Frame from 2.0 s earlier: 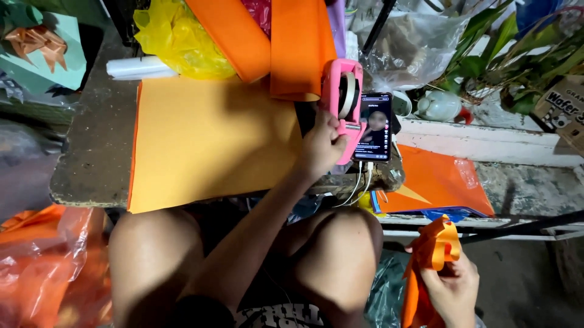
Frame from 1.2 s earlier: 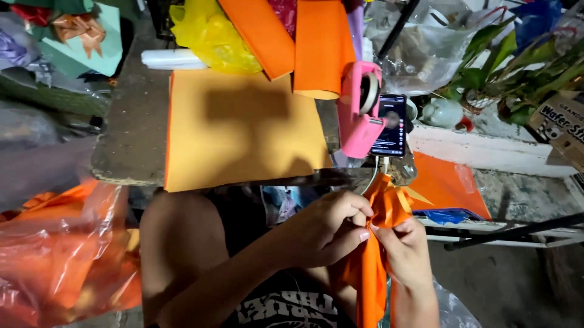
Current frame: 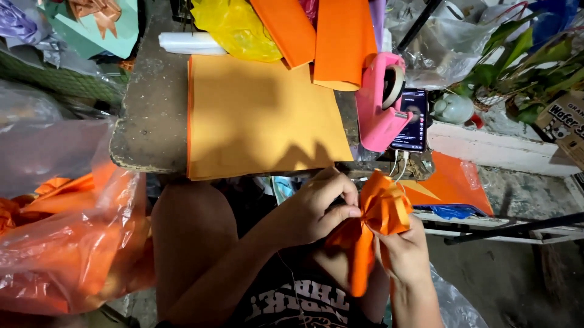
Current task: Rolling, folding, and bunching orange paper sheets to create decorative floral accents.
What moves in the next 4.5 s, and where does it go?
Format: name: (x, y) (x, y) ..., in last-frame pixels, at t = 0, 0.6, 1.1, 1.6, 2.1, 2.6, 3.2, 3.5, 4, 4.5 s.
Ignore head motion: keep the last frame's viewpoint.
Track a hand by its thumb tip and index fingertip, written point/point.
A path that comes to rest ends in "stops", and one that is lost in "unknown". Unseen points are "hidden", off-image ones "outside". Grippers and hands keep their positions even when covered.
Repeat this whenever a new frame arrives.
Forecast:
bunched orange paper accent: (370, 225) (380, 218) (383, 209) (348, 210) (352, 205) (374, 189) (345, 215) (348, 222) (342, 216) (341, 219)
left hand: (359, 211)/(348, 207) (370, 198)/(359, 198) (372, 209)/(370, 199) (355, 189)/(359, 181) (354, 184)/(353, 178) (353, 191)/(356, 187) (354, 187)/(355, 183) (359, 187)/(363, 189) (350, 189)/(353, 193) (355, 188)/(358, 191)
right hand: (370, 222)/(383, 234) (375, 216)/(382, 229) (365, 203)/(388, 186) (372, 200)/(367, 181) (361, 196)/(363, 192) (360, 197)/(368, 196) (362, 196)/(358, 185) (364, 192)/(364, 184) (346, 199)/(352, 201) (358, 197)/(367, 196)

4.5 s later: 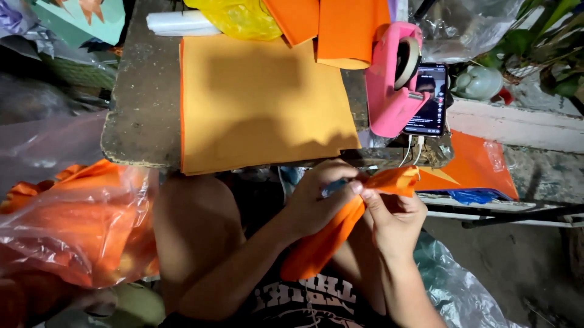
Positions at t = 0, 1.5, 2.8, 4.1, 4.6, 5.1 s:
bunched orange paper accent: (345, 214) (317, 204) (306, 218) (291, 203) (292, 218) (299, 203)
left hand: (360, 182)/(364, 184) (327, 164)/(340, 165) (331, 178)/(318, 190) (334, 186)/(325, 184) (344, 189)/(329, 191) (321, 160)/(322, 174)
right hand: (365, 188)/(375, 188) (379, 196)/(398, 183) (336, 181)/(347, 160) (324, 194)/(342, 176) (328, 204)/(342, 196) (390, 178)/(405, 144)

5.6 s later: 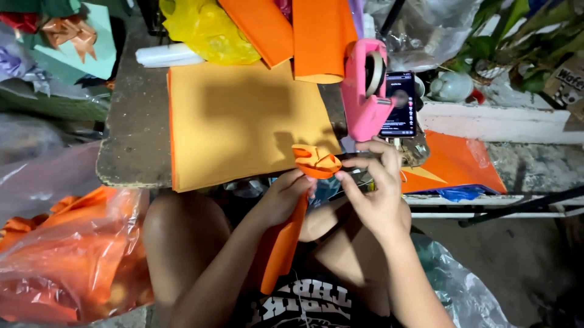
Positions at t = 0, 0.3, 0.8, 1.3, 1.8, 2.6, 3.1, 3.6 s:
bunched orange paper accent: (294, 210) (299, 209) (301, 218) (304, 210) (305, 215) (292, 167) (300, 171) (320, 185)
left hand: (313, 177)/(313, 195) (320, 180)/(318, 201) (327, 190)/(324, 206) (326, 188)/(317, 202) (323, 188)/(315, 200) (240, 135)/(252, 133) (264, 141)/(265, 130) (287, 150)/(287, 146)
right hand: (337, 173)/(346, 164) (339, 180)/(347, 166) (345, 198)/(357, 184) (339, 216)/(344, 196) (331, 209)/(342, 192) (348, 200)/(351, 189) (361, 177)/(351, 175) (359, 187)/(352, 180)

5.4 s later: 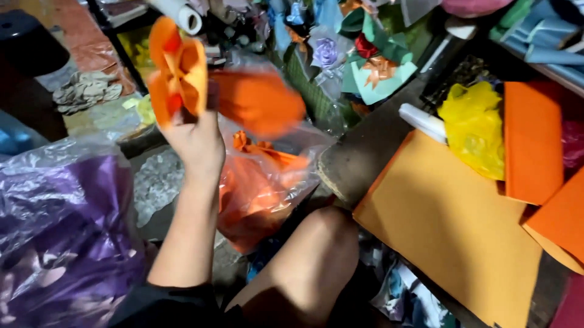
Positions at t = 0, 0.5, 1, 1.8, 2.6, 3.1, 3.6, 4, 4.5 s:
bunched orange paper accent: (219, 91) (270, 195) (244, 157) (254, 155) stops
folded orange paper sheet: (533, 141) (533, 141) (533, 141) (533, 141) (533, 141) (542, 160) (433, 206) (407, 172) (389, 164)
folded orange paper sheet: (561, 223) (561, 223) (561, 223) (561, 223) (561, 223) (561, 223) (561, 223) outside (484, 201)
left hand: (206, 87)/(158, 73) (252, 135)/(251, 143) (210, 131)/(222, 135) (283, 189)/(289, 180) (502, 243)/(502, 227) (545, 221)/(538, 220) (378, 226)/(385, 196) (362, 217)/(362, 182) (345, 217)/(343, 185)

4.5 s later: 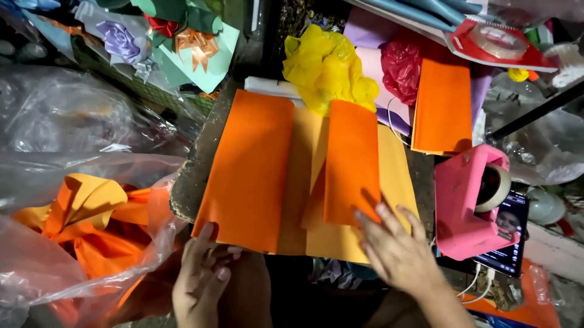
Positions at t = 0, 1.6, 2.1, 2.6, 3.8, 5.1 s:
folded orange paper sheet: (248, 171) (321, 218) (321, 218) (321, 218) (321, 218) (383, 182)
folded orange paper sheet: (351, 164) (298, 138) stops
folded orange paper sheet: (443, 105) (464, 99) (466, 99) (468, 99) (376, 104) (376, 138)
red plastic bag: (401, 70) (401, 70) (393, 97) (379, 140) (497, 111) (472, 114)
left hand: (223, 268)/(207, 225) (242, 238)/(229, 211) (266, 235)/(254, 215) (277, 267)/(283, 240) (319, 116)/(345, 116) (318, 157)/(335, 139)
right hand: (360, 242)/(358, 221) (488, 104)/(507, 86) unknown

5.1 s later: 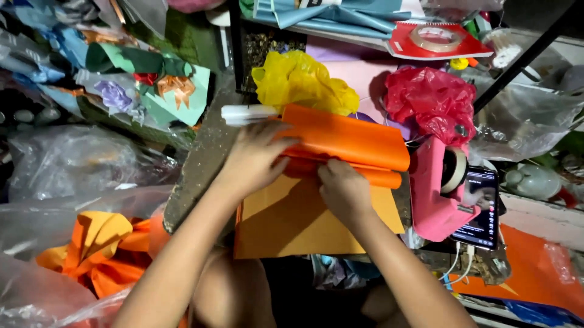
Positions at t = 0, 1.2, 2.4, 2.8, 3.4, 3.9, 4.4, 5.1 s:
folded orange paper sheet: (351, 173) (315, 246) (316, 212) (322, 205) (318, 208) (304, 224) (311, 203) (304, 206)
folded orange paper sheet: (345, 137) (351, 152) stops
left hand: (286, 159)/(296, 141) (251, 254)/(216, 221) (241, 220)/(248, 204) (246, 231)/(245, 220) (243, 233)/(258, 220) (235, 239)/(254, 222) (248, 230)/(256, 214) (248, 226)/(248, 223)
right hand: (327, 180)/(328, 175) (392, 281)/(402, 247) (400, 229)/(419, 207) (419, 215)/(414, 217) (418, 213)/(413, 216) (346, 243)/(348, 202) (329, 210)/(322, 177) (324, 214)/(326, 199)

